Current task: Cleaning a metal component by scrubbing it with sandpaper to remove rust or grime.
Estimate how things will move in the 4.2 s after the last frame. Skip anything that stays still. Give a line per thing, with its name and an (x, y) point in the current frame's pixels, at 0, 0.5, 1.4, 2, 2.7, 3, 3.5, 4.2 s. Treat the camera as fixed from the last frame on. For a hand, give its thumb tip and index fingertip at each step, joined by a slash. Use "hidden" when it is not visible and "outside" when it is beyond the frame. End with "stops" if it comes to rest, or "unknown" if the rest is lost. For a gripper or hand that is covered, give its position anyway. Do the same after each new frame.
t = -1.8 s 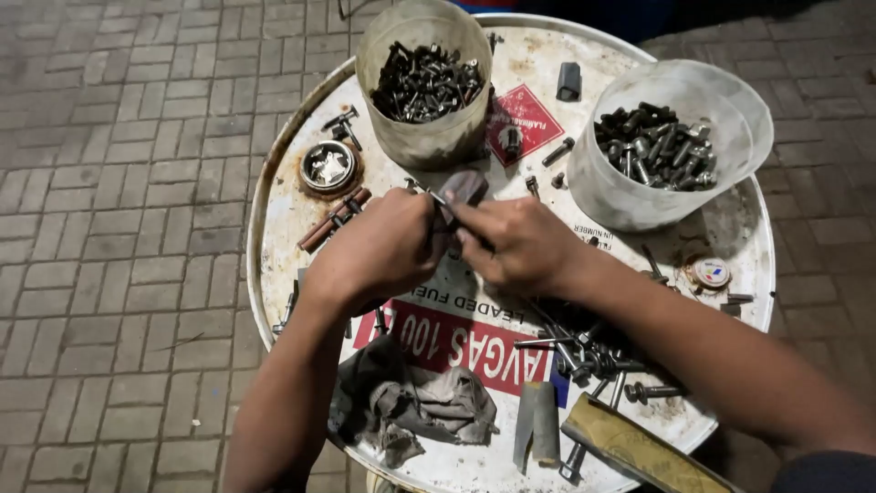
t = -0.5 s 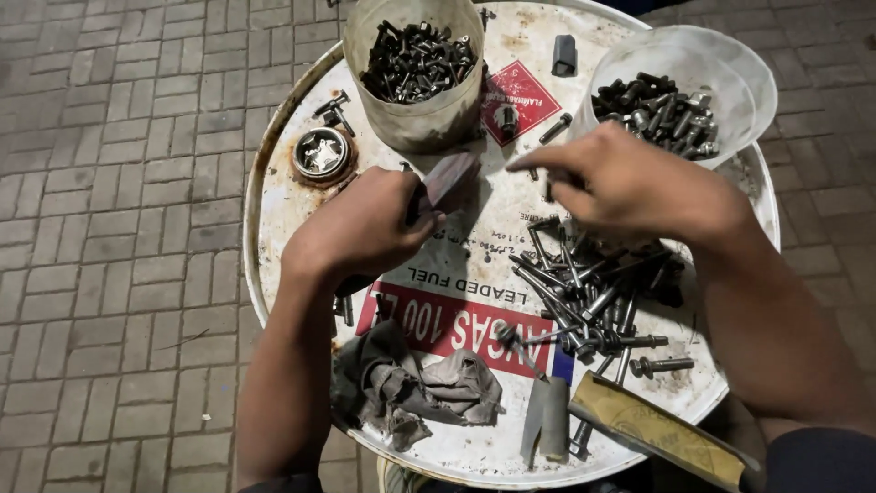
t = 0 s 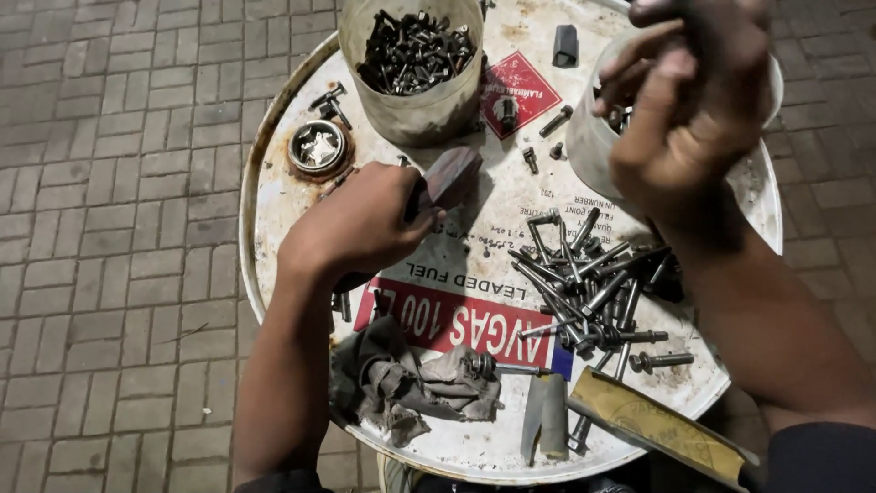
rolled sandpaper: (449, 177) (454, 178) (455, 183) (455, 162) (465, 164) (474, 188) (484, 196) (479, 203)
left hand: (433, 220)/(415, 228) (436, 226)/(418, 228) (436, 224)/(420, 226) (431, 193)/(424, 179) (407, 194)/(442, 144) (424, 208)/(441, 182) (410, 199)/(435, 216) (401, 206)/(416, 231)
right hand: (682, 43)/(670, 19) (670, 40)/(619, 8) (522, 127)/(481, 96) (481, 130)/(440, 79) (513, 175)/(442, 95) (500, 197)/(454, 126) (492, 63)/(473, 75) (468, 35)/outside

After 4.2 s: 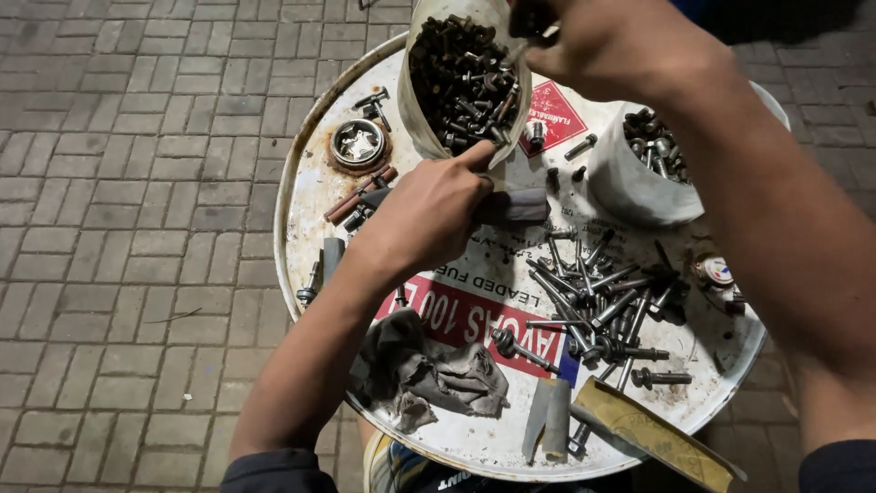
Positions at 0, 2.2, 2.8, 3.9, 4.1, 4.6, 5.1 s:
rolled sandpaper: (515, 207) (511, 215) (515, 213) (517, 215) (518, 216) (502, 197) (485, 176)
grimy yellowish tub of bolts: (464, 79) (452, 100) (468, 92) (466, 106) (467, 103) stops
handful of dark bolts: (531, 19) (475, 28) (534, 33) (549, 320) (550, 319) hidden hidden
slim steel bolt: hidden hidden hidden hidden hidden (541, 258) (533, 217)
left hand: (442, 201)/(454, 225) (454, 208)/(473, 221) (461, 208)/(470, 228) (467, 228)/(484, 214) (465, 231)/(484, 217) (462, 191)/(474, 194) (440, 206)/(456, 183)
right hand: (525, 57)/(534, 17) (447, 9)/(469, 34) (528, 17)/(519, 8) (556, 339)/(563, 323) (558, 336)/(563, 318) (532, 278)/(529, 269) (534, 234)/(517, 201)

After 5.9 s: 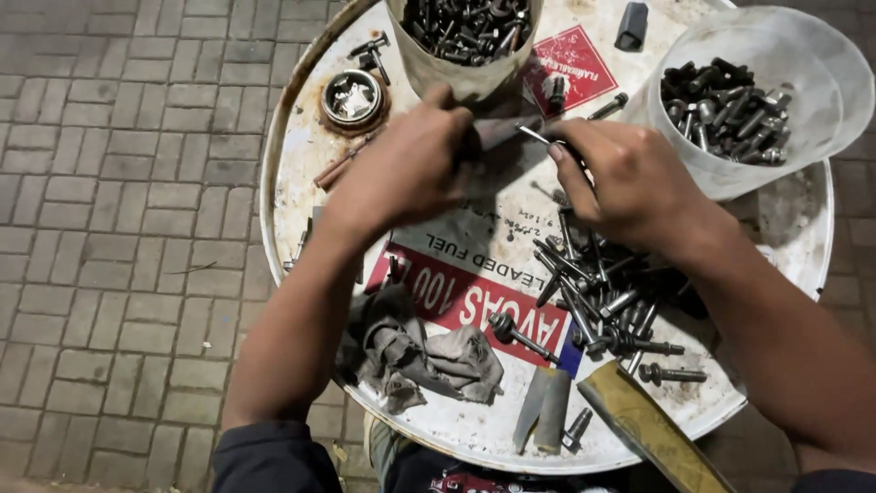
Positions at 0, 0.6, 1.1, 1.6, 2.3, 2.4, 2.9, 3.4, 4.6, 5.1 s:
rolled sandpaper: (490, 134) (510, 158) (505, 157) (503, 150) (506, 145) (509, 141) (505, 150) (498, 149) stops
slim steel bolt: (547, 142) (515, 148) (512, 138) (486, 177) (531, 118) (531, 119) (533, 124) (535, 121) (505, 146) (525, 140)
left hand: (467, 179)/(466, 160) (469, 206)/(469, 193) (484, 210)/(478, 205) (478, 202)/(463, 207) (496, 203)/(481, 207) (502, 203)/(487, 206) (496, 195)/(474, 206) (485, 198)/(463, 201) (480, 206)/(462, 207) (486, 204)/(469, 202)
right hand: (552, 155)/(541, 133) (524, 201)/(512, 174) (528, 186)/(517, 162) (513, 195)/(494, 167) (546, 168)/(525, 138) (533, 177)/(508, 144) (517, 193)/(504, 169) (551, 171)/(537, 130) (509, 196)/(493, 163) (523, 182)/(513, 152)

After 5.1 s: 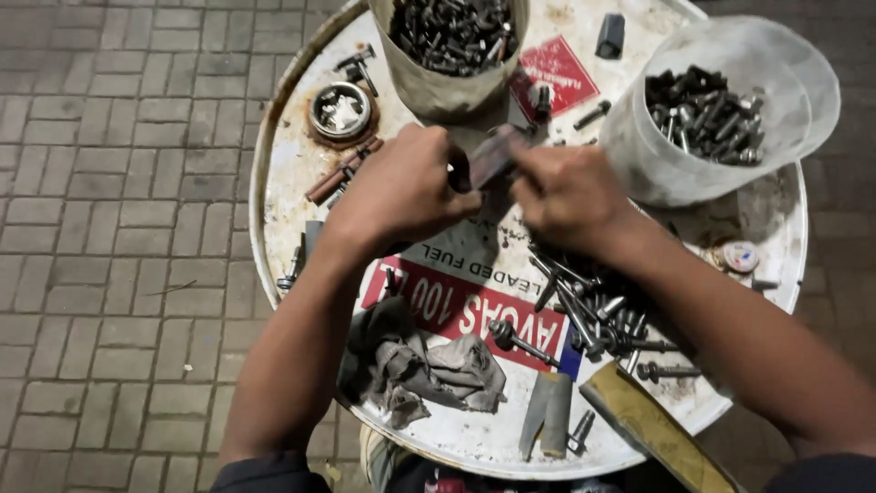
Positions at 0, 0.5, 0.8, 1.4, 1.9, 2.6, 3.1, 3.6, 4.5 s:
slim steel bolt: (517, 148) (514, 130) (508, 120) (511, 126) (478, 160) (483, 145) (485, 160) (510, 126) (505, 133)
left hand: (483, 212)/(466, 212) (481, 205)/(464, 203) (479, 202)/(470, 185) (484, 204)/(461, 206) (487, 200)/(463, 205) (480, 198)/(468, 201) (483, 199)/(462, 203) (487, 190)/(465, 200) (479, 195)/(461, 196)
right hand: (517, 189)/(506, 160) (525, 182)/(508, 147) (516, 175)/(502, 138) (515, 174)/(504, 148) (498, 190)/(484, 164) (500, 188)/(491, 160) (495, 189)/(485, 161) (497, 190)/(487, 167) (508, 184)/(501, 152)

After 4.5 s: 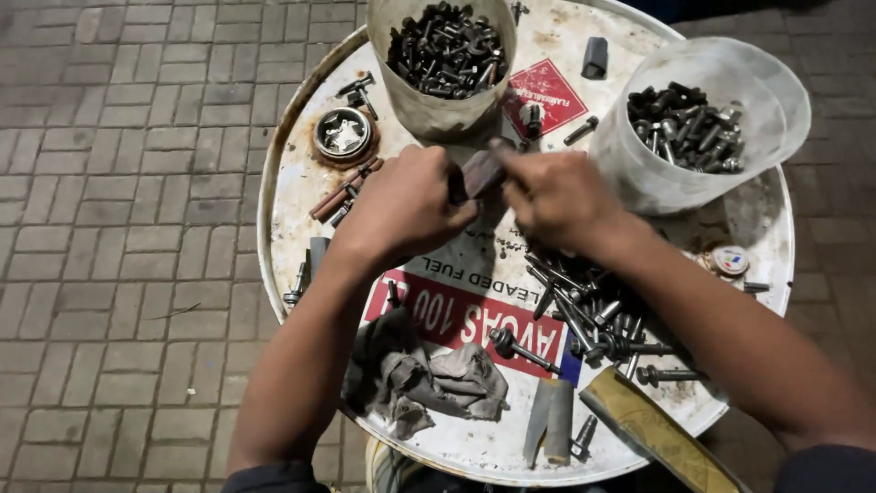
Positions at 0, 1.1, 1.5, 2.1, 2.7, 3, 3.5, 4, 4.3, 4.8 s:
slim steel bolt: (497, 148) (468, 183) (499, 162) (487, 175) (473, 170) (472, 179) (509, 139) (506, 141) (497, 145) (496, 156)
right hand: (501, 196)/(494, 165) (487, 218)/(477, 190) (505, 194)/(489, 165) (494, 203)/(481, 174) (492, 209)/(477, 178) (487, 212)/(472, 183) (503, 204)/(491, 172) (521, 165)/(510, 153) (520, 168)/(519, 158) (518, 180)/(521, 168)

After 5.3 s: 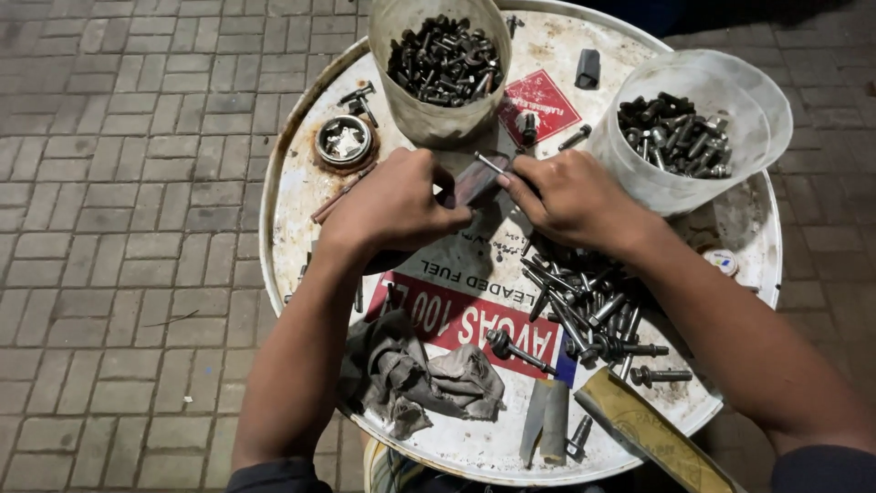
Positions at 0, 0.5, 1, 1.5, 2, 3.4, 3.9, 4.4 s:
slim steel bolt: (491, 166) (486, 172) (503, 170) (500, 172) (488, 203) (503, 168) (491, 177) (496, 169)
left hand: (472, 212)/(448, 227) (475, 215)/(451, 224) (476, 223)/(457, 231) (475, 228)/(457, 228) stops
right hand: (507, 194)/(529, 203) (502, 197)/(520, 204) (498, 211)/(519, 224) (504, 205)/(524, 217) (477, 218)/(499, 229) (503, 194)/(526, 208) (499, 212)/(518, 222) (496, 223)/(512, 231)

